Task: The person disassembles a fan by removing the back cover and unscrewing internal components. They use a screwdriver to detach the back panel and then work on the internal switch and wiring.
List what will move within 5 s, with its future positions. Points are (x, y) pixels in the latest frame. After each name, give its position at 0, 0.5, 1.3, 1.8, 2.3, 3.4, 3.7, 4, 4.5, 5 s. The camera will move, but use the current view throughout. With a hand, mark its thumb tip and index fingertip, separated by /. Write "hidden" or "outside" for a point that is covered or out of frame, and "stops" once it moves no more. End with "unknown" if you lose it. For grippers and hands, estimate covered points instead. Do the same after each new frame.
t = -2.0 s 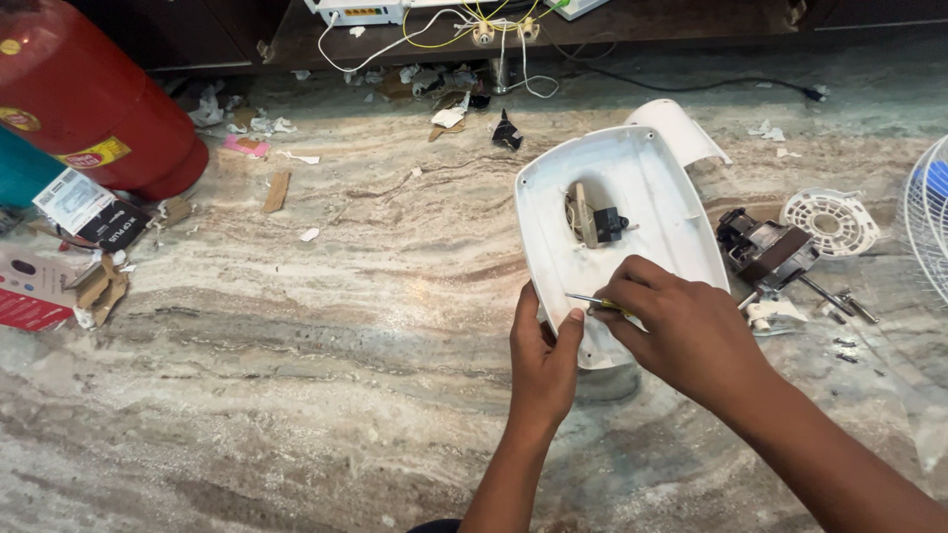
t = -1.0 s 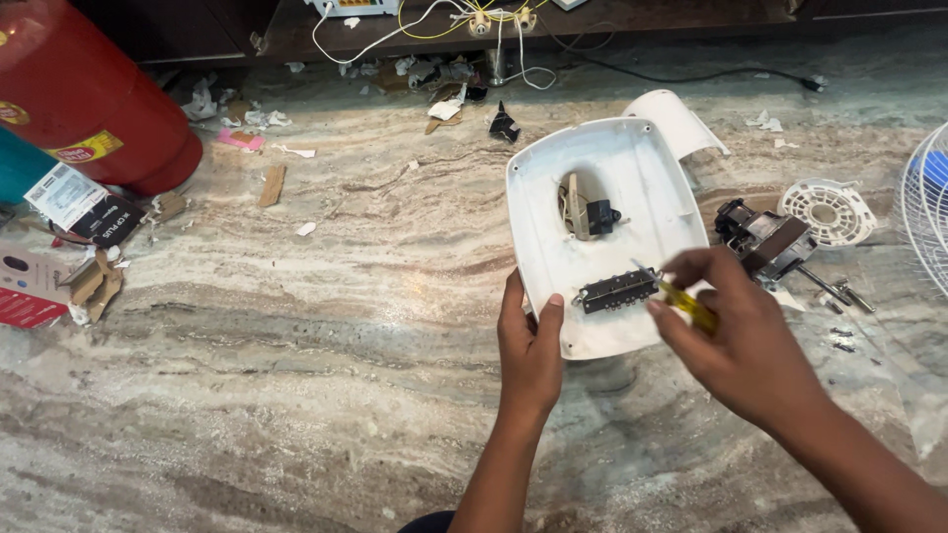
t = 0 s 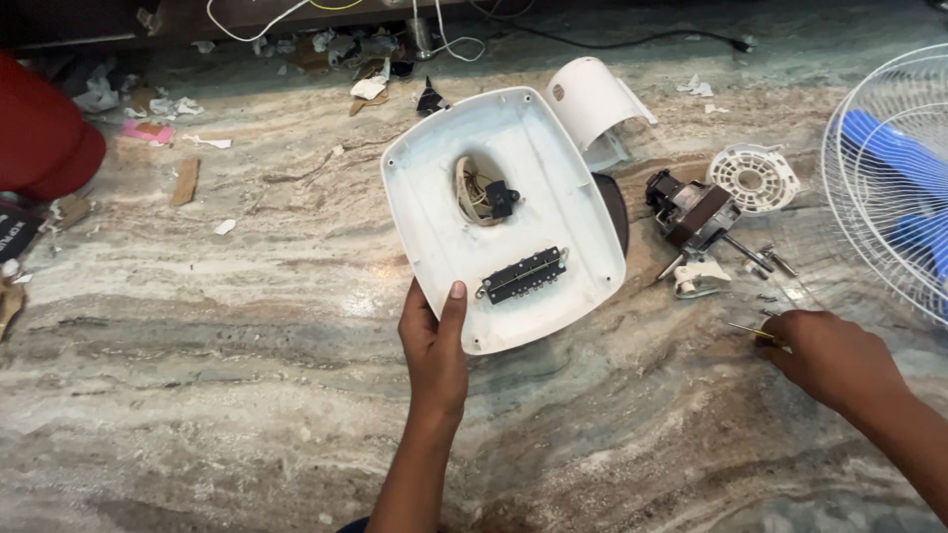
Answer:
white plastic fan base: (504, 221) (511, 226) (566, 261) (566, 259) (570, 259) (582, 263) (584, 264) (588, 266) (587, 266) (599, 272)
yellow-handled screwdriver: (766, 336) (736, 287) (659, 333) (662, 330) (710, 301) (695, 307) (685, 311) (685, 313) (682, 314) (689, 309)
small metal screw: hidden hidden hidden hidden hidden (642, 298) (639, 297) (640, 299) (641, 302) (651, 315)
left hand: (458, 285)/(452, 258) (466, 291)/(462, 265) (508, 320)/(511, 292) (533, 323)/(516, 289) (531, 324)/(517, 292) (543, 326)/(529, 294) (547, 328)/(535, 295) (551, 328)/(541, 300) (548, 328)/(538, 298) (560, 330)/(549, 300)
right hand: (764, 354)/(773, 343) (694, 313)/(694, 297) (665, 343)/(641, 299) (672, 344)/(647, 297) (671, 322)/(675, 303) (663, 323)/(658, 296) (658, 323)/(657, 299) (658, 324)/(657, 300) (657, 326)/(662, 303) (667, 327)/(676, 320)

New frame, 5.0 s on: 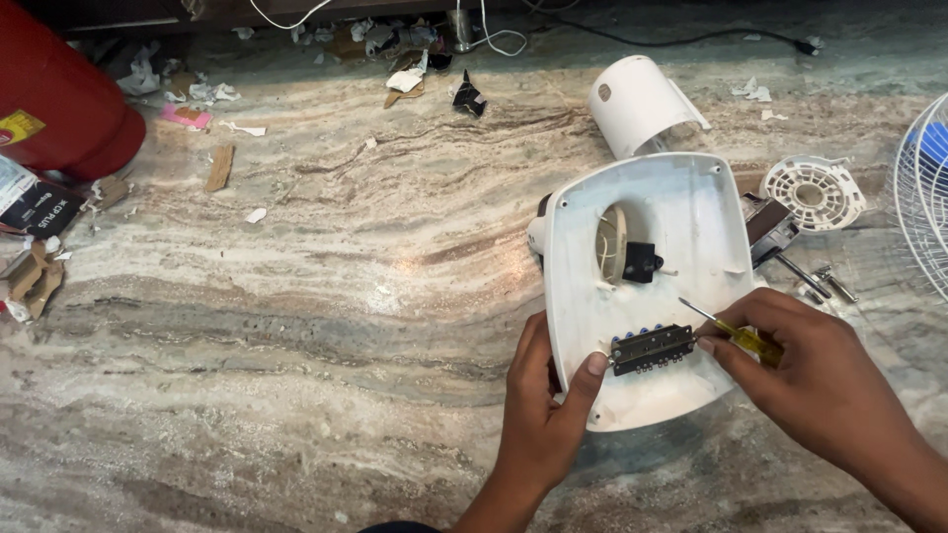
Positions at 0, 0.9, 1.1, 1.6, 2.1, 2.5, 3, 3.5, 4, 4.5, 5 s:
white plastic fan base: (647, 290) (628, 277) (616, 270) (592, 256) (602, 251) (603, 250) (604, 251) (613, 253) stops
yellow-handled screwdriver: (739, 335) (739, 321) (735, 325) (741, 319) (742, 319) (736, 320) (733, 325) (721, 325) stops
small metal screw: (696, 338) (685, 317) (671, 311) (649, 297) (660, 286) (663, 287) stops
left hand: (601, 350)/(590, 316) (581, 340)/(568, 305) (560, 328)/(550, 295) (518, 310)/(529, 295) (534, 307)/(546, 289) (538, 308)/(544, 284) (539, 308)/(545, 286) (551, 312)/(564, 303) stops
right hand: (714, 351)/(723, 345) (713, 336)/(726, 299) (714, 340)/(726, 313) (718, 329)/(732, 307) (728, 334)/(721, 302) (729, 338)/(719, 305) (727, 344)/(713, 307) (719, 337)/(716, 312) (715, 343)/(713, 314) (712, 341)/(725, 314) (714, 340)/(720, 320)

